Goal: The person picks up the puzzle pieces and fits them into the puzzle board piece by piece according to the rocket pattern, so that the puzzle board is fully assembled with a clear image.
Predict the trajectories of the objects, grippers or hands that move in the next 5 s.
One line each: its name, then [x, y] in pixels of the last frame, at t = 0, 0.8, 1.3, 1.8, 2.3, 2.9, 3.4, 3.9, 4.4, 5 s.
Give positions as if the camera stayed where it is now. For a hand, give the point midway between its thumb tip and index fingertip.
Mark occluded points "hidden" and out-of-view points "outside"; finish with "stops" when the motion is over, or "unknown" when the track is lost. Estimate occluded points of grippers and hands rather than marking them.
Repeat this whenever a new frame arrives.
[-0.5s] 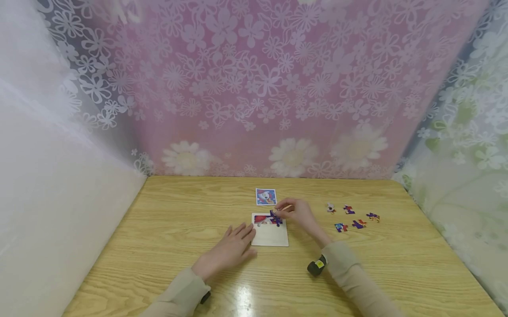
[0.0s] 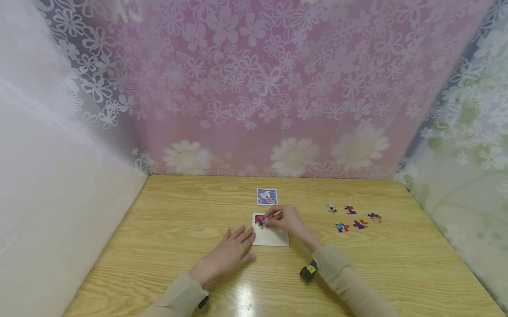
white puzzle piece with dark spot: [332, 208] [332, 208] [332, 208] [332, 208] [332, 208] [332, 208] [332, 208] [332, 205] [322, 206] [302, 208]
right hand: [271, 219] [265, 226] [264, 225] [276, 209] [305, 196] [331, 198] [332, 206] [331, 203] [325, 200] [306, 202]

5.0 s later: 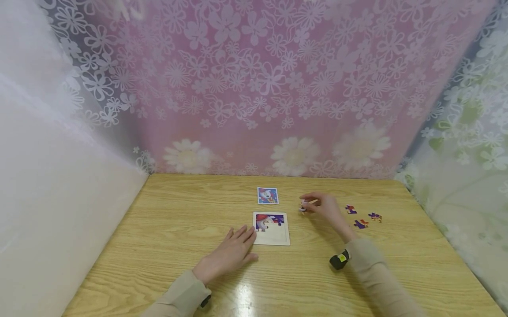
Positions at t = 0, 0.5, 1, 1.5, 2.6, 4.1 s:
white puzzle piece with dark spot: [303, 207] [285, 216] [271, 224] [269, 226] stops
right hand: [307, 201] [288, 211] [276, 220] [274, 222] [273, 213] [352, 208]

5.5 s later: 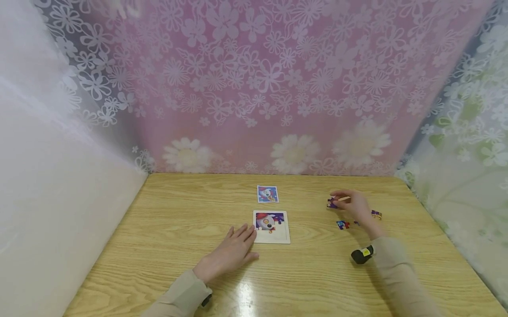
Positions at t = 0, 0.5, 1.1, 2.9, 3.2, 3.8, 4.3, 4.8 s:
purple and red puzzle piece: [333, 203] [318, 204] [307, 207] [280, 223] stops
right hand: [337, 198] [322, 199] [311, 202] [282, 223] [281, 224] [292, 209] [312, 204] [337, 212]

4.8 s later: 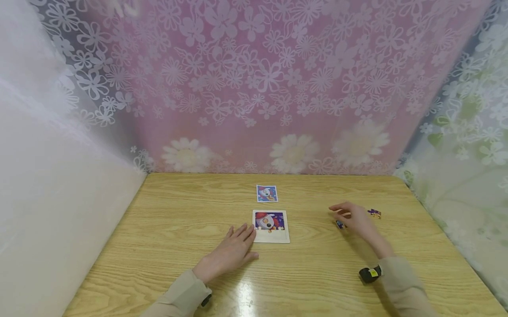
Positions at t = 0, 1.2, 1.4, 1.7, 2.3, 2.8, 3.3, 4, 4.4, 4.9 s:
blue and red puzzle piece: [341, 225] [329, 214] [320, 211] [307, 209] [276, 218] [261, 232] stops
right hand: [336, 212] [332, 211] [323, 208] [311, 206] [282, 213] [266, 226] [263, 229] [268, 220] [289, 213] [323, 205]

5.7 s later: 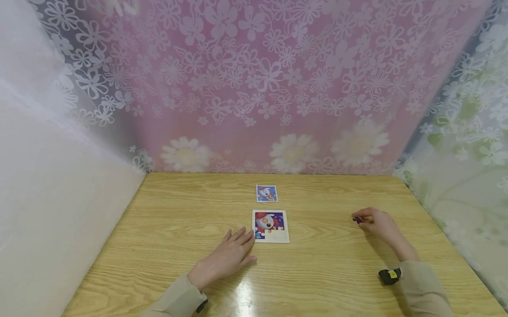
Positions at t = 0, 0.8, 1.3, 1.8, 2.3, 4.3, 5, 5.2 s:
purple and orange puzzle piece: [360, 220] [359, 219] [354, 216] [335, 212] [310, 212] [269, 234] stops
right hand: [360, 220] [364, 220] [360, 217] [341, 209] [316, 208] [273, 231] [297, 211] [309, 206]

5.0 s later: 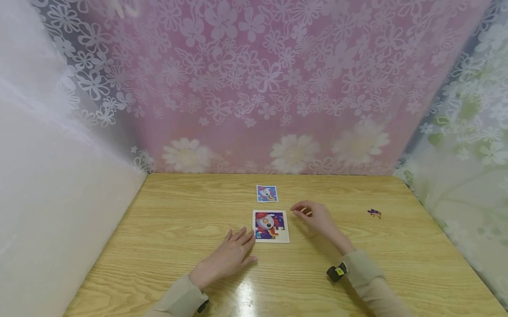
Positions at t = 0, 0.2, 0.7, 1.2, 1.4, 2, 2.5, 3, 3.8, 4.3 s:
purple and yellow puzzle piece: [375, 213] [375, 213] [375, 213] [375, 213] [373, 211] [374, 213] [362, 209] [340, 207] [306, 210] [289, 217]
right hand: [298, 211] [309, 206] [345, 198] [371, 204] [374, 211] [374, 213] [364, 207] [343, 203] [311, 207] [294, 214]

